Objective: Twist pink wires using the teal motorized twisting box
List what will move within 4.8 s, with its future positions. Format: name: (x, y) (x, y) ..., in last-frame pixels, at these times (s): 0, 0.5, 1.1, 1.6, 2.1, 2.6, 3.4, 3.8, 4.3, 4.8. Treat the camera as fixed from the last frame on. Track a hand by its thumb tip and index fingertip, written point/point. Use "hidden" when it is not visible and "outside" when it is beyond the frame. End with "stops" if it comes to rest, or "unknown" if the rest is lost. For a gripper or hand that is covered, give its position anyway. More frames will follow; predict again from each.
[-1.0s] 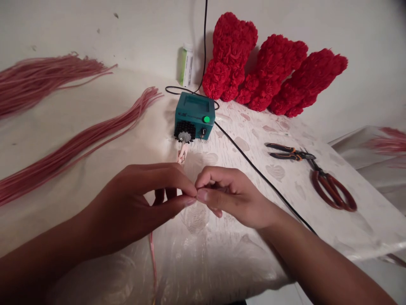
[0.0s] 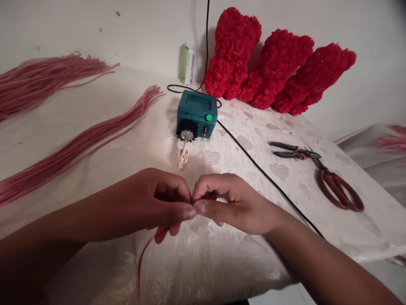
thin pink wire: (142, 254) (147, 257) (149, 254) (148, 254) (157, 239) (161, 236) (178, 252) (182, 248) (181, 240) (182, 241)
left hand: (194, 225)/(183, 226) (194, 225)/(185, 234) (194, 204)/(177, 218) (187, 188)/(175, 205) (171, 159)/(167, 173) (173, 163)/(169, 177) (187, 178)/(182, 192) (188, 173)/(183, 188) stops
right hand: (191, 219)/(202, 215) (193, 220)/(203, 218) (189, 203)/(208, 213) (198, 177)/(210, 191) (185, 144)/(189, 168) (178, 140)/(193, 158) (177, 141)/(195, 155) (180, 143)/(191, 156) (180, 142)/(190, 156) (175, 139)/(188, 158)

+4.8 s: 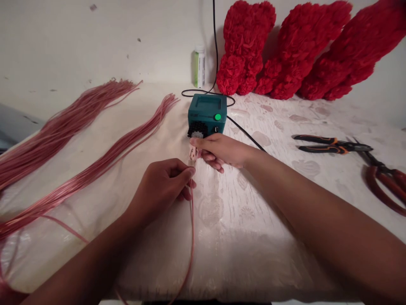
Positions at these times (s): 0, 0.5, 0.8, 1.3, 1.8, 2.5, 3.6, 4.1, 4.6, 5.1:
thin pink wire: (193, 230) (193, 232) (192, 232) (190, 231) (190, 232) (187, 246) hidden hidden hidden hidden
thin pink wire: hidden hidden hidden hidden hidden hidden (122, 168) (122, 168) (122, 168) (110, 179)
left hand: (197, 169)/(193, 184) (195, 171)/(192, 185) (194, 171)/(191, 185) (191, 168)/(188, 182) (190, 167)/(187, 185) (191, 178)/(187, 196) unknown
right hand: (186, 139)/(199, 157) (187, 141)/(204, 156) (186, 140)/(201, 156) (208, 116)/(217, 127) (216, 110)/(219, 108) (217, 113)/(219, 110) (219, 116)/(218, 111) stops

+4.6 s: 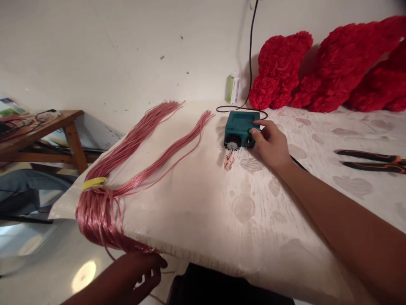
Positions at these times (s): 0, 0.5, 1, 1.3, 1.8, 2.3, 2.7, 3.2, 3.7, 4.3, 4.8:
thin pink wire: (174, 165) (166, 173) (193, 135) (213, 153) (213, 164) (213, 164) (200, 192) (201, 180) (204, 188) (206, 183) (214, 181)
left hand: (151, 281)/(160, 271) (157, 184)/(158, 179) (194, 132)/(194, 138) (209, 165)/(210, 168) (152, 288)/(161, 283) (156, 268)/(159, 272) (198, 136)/(199, 140) (217, 128)/(220, 127) (213, 137)/(220, 147) (209, 130)/(212, 137) (217, 126)/(218, 134)
right hand: (252, 131)/(252, 125) (252, 130)/(252, 125) (252, 124)/(250, 136) (222, 139)/(214, 139) (224, 140)/(226, 153) (226, 137)/(226, 151) (199, 185)/(206, 196) (225, 146)/(225, 155) (243, 126)/(240, 135) (256, 126)/(254, 121) (256, 127)/(252, 115)

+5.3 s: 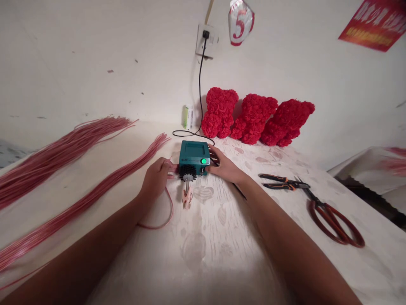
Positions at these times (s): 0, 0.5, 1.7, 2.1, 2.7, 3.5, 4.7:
thin pink wire: (169, 219) (171, 214) (171, 218) (171, 220) (168, 219) (162, 226) (163, 227)
left hand: (172, 163)/(172, 168) (170, 160)/(173, 166) (169, 162)/(172, 168) (169, 163)/(172, 168) (168, 159)/(167, 163) (172, 173)/(166, 183) (175, 176)/(173, 184)
right hand: (205, 170)/(207, 144) (204, 167)/(199, 141) (210, 139)/(201, 141) (206, 145)/(202, 142) (210, 152)/(206, 147) (203, 157)/(204, 149) (202, 159)/(202, 151)

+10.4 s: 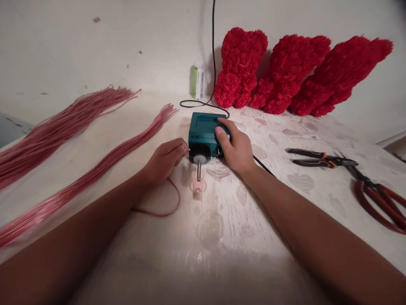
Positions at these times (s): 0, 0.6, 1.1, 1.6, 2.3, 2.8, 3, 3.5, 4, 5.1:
thin pink wire: (177, 208) (177, 208) (177, 208) (177, 208) (173, 244) (186, 286) (191, 274) (187, 265) (187, 265) (186, 270)
left hand: (186, 146)/(182, 157) (186, 146)/(182, 157) (186, 146)/(182, 158) (186, 146)/(182, 158) (171, 144)/(170, 161) (202, 182)/(206, 196) (201, 188)/(208, 193) (198, 192)/(209, 188) (198, 191)/(210, 188) (205, 197)/(206, 205)
right hand: (217, 128)/(216, 120) (217, 128)/(217, 120) (218, 129)/(217, 120) (217, 129)/(217, 120) (239, 129)/(227, 129) (232, 181)/(222, 169) (234, 194)/(224, 187) (228, 194)/(220, 187) (228, 189)/(220, 189) (217, 201)/(210, 199)

